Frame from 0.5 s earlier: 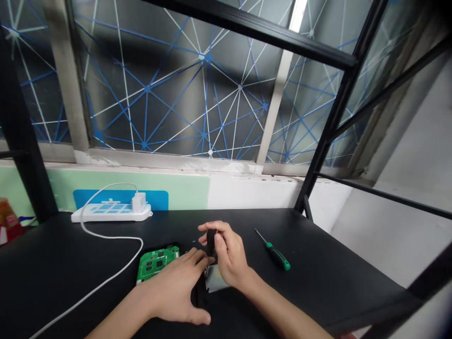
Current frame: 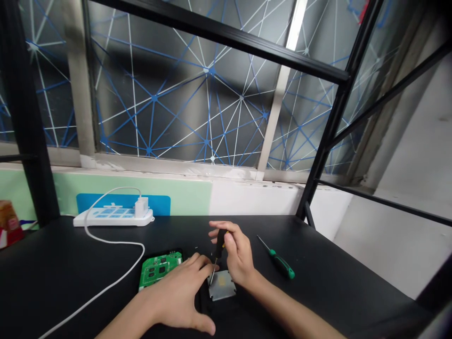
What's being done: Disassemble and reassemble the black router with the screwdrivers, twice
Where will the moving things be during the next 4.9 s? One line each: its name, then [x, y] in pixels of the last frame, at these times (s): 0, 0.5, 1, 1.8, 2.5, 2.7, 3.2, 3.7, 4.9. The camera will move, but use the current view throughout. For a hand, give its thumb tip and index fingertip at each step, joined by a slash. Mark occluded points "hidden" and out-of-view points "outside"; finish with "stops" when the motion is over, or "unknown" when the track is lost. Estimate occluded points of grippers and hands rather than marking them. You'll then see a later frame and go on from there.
black and yellow screwdriver: [219, 251] [220, 257] [218, 254] [220, 251] [218, 254] [217, 254] [218, 253] [217, 251] [237, 236]
left hand: [213, 336]/[220, 273] [216, 335]/[222, 271] outside/[219, 270] [214, 338]/[215, 276] [217, 338]/[216, 278] [217, 338]/[217, 275] [217, 338]/[220, 270] [216, 337]/[218, 275] [192, 252]/[195, 259]
right hand: [226, 233]/[215, 227] [216, 243]/[216, 237] [222, 243]/[217, 230] [221, 242]/[219, 228] [223, 245]/[218, 232] [226, 242]/[220, 230] [229, 240]/[220, 227] [225, 240]/[219, 228] [229, 230]/[227, 224]

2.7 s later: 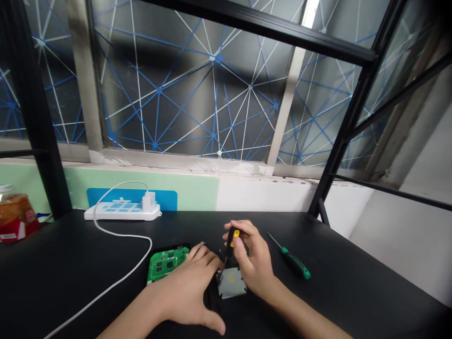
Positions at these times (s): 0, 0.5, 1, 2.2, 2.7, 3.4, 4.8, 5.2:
black and yellow screwdriver: [229, 251] [229, 250] [228, 249] [247, 233] [261, 264] [260, 230] stops
silver metal plate with yellow pad: [232, 282] [232, 282] [232, 282] [232, 282] [232, 282] [230, 281] [229, 269] [222, 259]
left hand: outside/[227, 273] [228, 338]/[229, 268] [227, 337]/[227, 272] [200, 248]/[203, 255] [205, 251]/[207, 253] [206, 245]/[207, 251] [224, 288]/[224, 261] [215, 271]/[219, 250]
right hand: [237, 238]/[230, 225] [239, 237]/[230, 223] [235, 237]/[229, 224] [238, 227]/[236, 220] [241, 228]/[240, 222] [234, 305]/[226, 272] [227, 291]/[224, 257] [230, 280]/[227, 247]

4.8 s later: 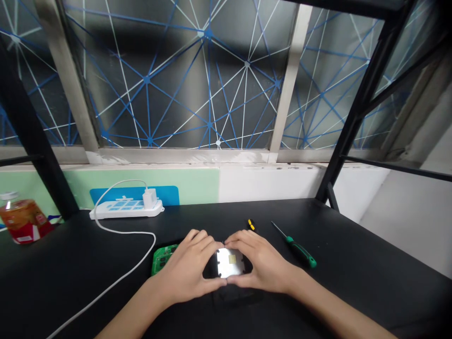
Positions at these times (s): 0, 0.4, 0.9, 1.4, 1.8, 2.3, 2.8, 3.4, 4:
silver metal plate with yellow pad: [230, 263] [223, 253] [223, 251] [225, 259] [224, 254] [223, 247] [224, 248] [224, 255] [224, 249]
left hand: [226, 281]/[225, 255] [216, 265]/[219, 244] [215, 266]/[217, 244] [222, 273]/[225, 253] [229, 269]/[224, 243] [218, 261]/[222, 236] [218, 261]/[219, 237] [225, 269]/[227, 243] [218, 263]/[222, 236]
right hand: [229, 284]/[225, 250] [232, 272]/[228, 240] [233, 269]/[229, 241] [229, 278]/[224, 245] [229, 285]/[221, 236] [231, 267]/[227, 235] [232, 264]/[228, 235] [227, 287]/[221, 234] [232, 265]/[227, 235]

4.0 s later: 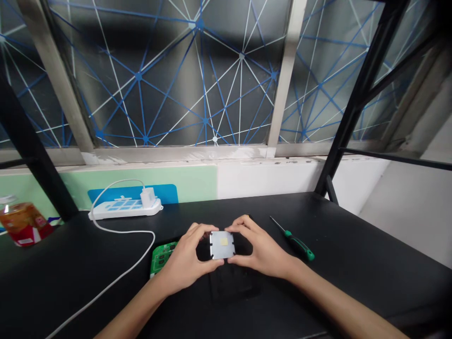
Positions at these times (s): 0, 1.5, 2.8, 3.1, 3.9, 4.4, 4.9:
silver metal plate with yellow pad: [222, 245] [230, 268] stops
left hand: [217, 259]/[219, 233] [231, 284]/[227, 265] [239, 325]/[238, 287] [238, 324]/[243, 288] [235, 320]/[240, 288] [234, 310]/[237, 286] [222, 251]/[225, 255]
right hand: [230, 260]/[225, 232] [238, 235]/[233, 228] [241, 228]/[239, 223] [241, 229]/[240, 223] [247, 225]/[245, 217] [248, 226]/[246, 219] [254, 222]/[247, 210]

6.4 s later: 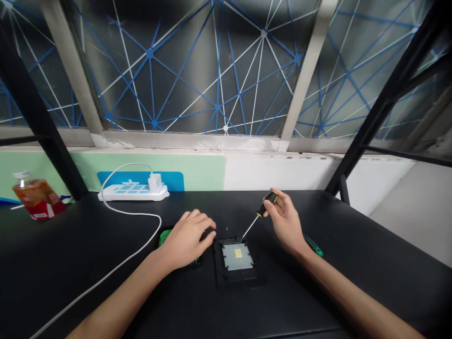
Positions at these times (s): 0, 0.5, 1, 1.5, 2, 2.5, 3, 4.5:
left hand: [213, 232]/[216, 232] [219, 238]/[221, 237] [220, 240]/[222, 238] [238, 248]/[242, 239] [236, 239]/[240, 244] [237, 243]/[242, 247] [241, 244]/[243, 244] [238, 244]/[240, 238]

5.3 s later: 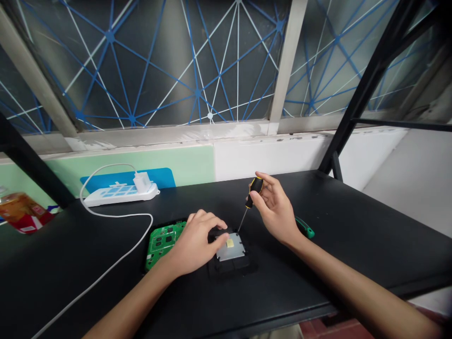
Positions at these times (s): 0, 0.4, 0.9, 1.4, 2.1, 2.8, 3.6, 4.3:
black and yellow screwdriver: [249, 203] [244, 206] [240, 208] [240, 210] [243, 212] [242, 209] [244, 211] [240, 206]
left hand: [226, 234]/[228, 233] [233, 294]/[230, 228] [232, 298]/[229, 228] [231, 296]/[228, 228] stops
right hand: [253, 193]/[256, 174] [247, 197]/[247, 180] [237, 197]/[239, 179] [242, 202]/[243, 180] [239, 201]/[241, 187] [253, 197]/[248, 173] [241, 199]/[240, 181] [246, 196]/[243, 172]

